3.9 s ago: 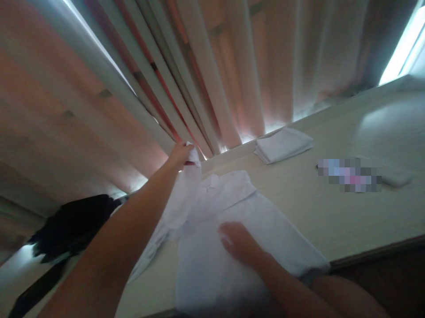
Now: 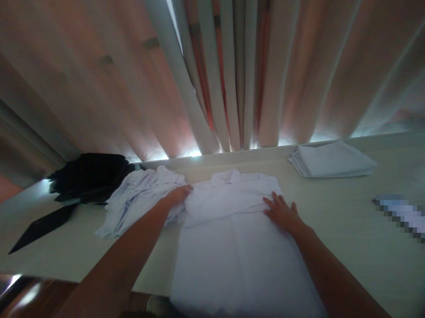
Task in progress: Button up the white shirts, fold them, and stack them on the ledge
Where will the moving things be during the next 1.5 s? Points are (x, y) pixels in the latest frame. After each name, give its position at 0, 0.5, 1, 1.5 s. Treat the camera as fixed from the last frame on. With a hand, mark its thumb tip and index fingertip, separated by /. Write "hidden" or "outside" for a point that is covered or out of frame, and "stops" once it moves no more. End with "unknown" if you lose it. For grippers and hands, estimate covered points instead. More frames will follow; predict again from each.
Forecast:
white button-up shirt: (238, 231) (236, 232) (237, 234) (240, 246)
right hand: (267, 209)/(265, 199) (265, 211)/(263, 200) (264, 209)/(262, 198) (294, 228)/(306, 217)

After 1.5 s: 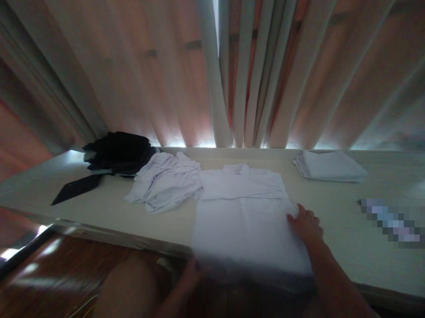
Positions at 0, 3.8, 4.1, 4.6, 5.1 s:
white button-up shirt: (246, 221) (233, 249) (235, 226) (245, 196) (242, 200)
left hand: (212, 260)/(211, 253) (131, 264)/(141, 260) (168, 204)/(169, 204) (209, 161)/(206, 162) (208, 165)/(204, 167)

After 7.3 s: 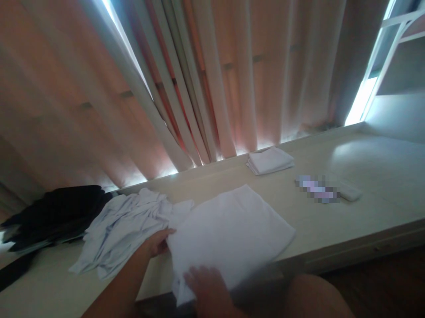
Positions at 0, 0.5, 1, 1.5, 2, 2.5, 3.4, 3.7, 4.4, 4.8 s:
white button-up shirt: (227, 237) (222, 239) (228, 234) (239, 226) (242, 225) (243, 226) (252, 218) (246, 221) (212, 224) (213, 225)
left hand: (178, 223)/(178, 223) (170, 205)/(169, 206) (224, 180)/(221, 181) (254, 192)/(250, 193) (261, 203)/(251, 208) (259, 208)/(253, 208) (285, 226)/(275, 225) (274, 228)/(268, 225) (200, 265)/(200, 255) (200, 273)/(202, 272)
right hand: (193, 296)/(187, 279) (197, 279)/(193, 265) (254, 247)/(247, 218) (250, 247)/(251, 247) (251, 248)/(259, 257) (252, 252)/(258, 259) (253, 249)/(253, 244) (253, 254)/(251, 251) (242, 218)/(239, 214) (244, 210)/(241, 213)

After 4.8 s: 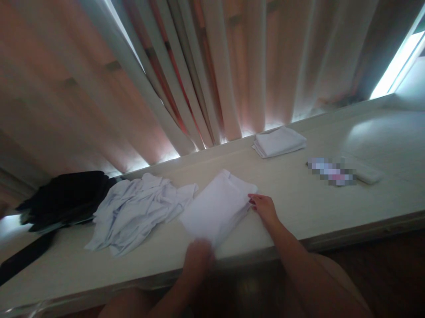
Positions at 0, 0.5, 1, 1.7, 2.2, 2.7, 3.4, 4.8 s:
white button-up shirt: (218, 208) (222, 210) (224, 212) (226, 212) (225, 215) (227, 228) (232, 243) (232, 240)
left hand: (207, 252)/(208, 251) (208, 259)/(212, 254) (210, 258)/(218, 247) (213, 261)/(221, 243) (207, 221)/(207, 206) (208, 240)/(210, 223) (209, 257)/(210, 235) (203, 238)/(204, 221)
right hand: (251, 194)/(247, 197) (253, 200)/(252, 205) (258, 206)/(259, 209) (239, 221)/(238, 206) (228, 222)/(227, 206) (223, 212)/(221, 202) (225, 206)/(229, 194) (235, 197)/(240, 187)

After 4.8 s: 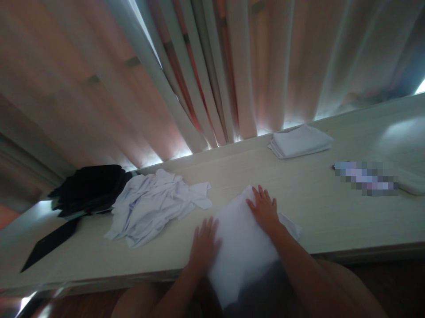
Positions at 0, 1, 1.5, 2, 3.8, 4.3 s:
white button-up shirt: (246, 243) (234, 239) (235, 238) (243, 224) (243, 216) (243, 219)
left hand: (215, 238)/(217, 221) (227, 237)/(233, 221) (233, 236)/(236, 219) (250, 218)/(245, 203) (246, 246)/(248, 232) (230, 218)/(230, 203)
right hand: (250, 199)/(255, 188) (254, 211)/(254, 210) (256, 211)/(253, 211) (253, 205)/(249, 204) (234, 231)/(228, 223) (231, 232)/(228, 232)

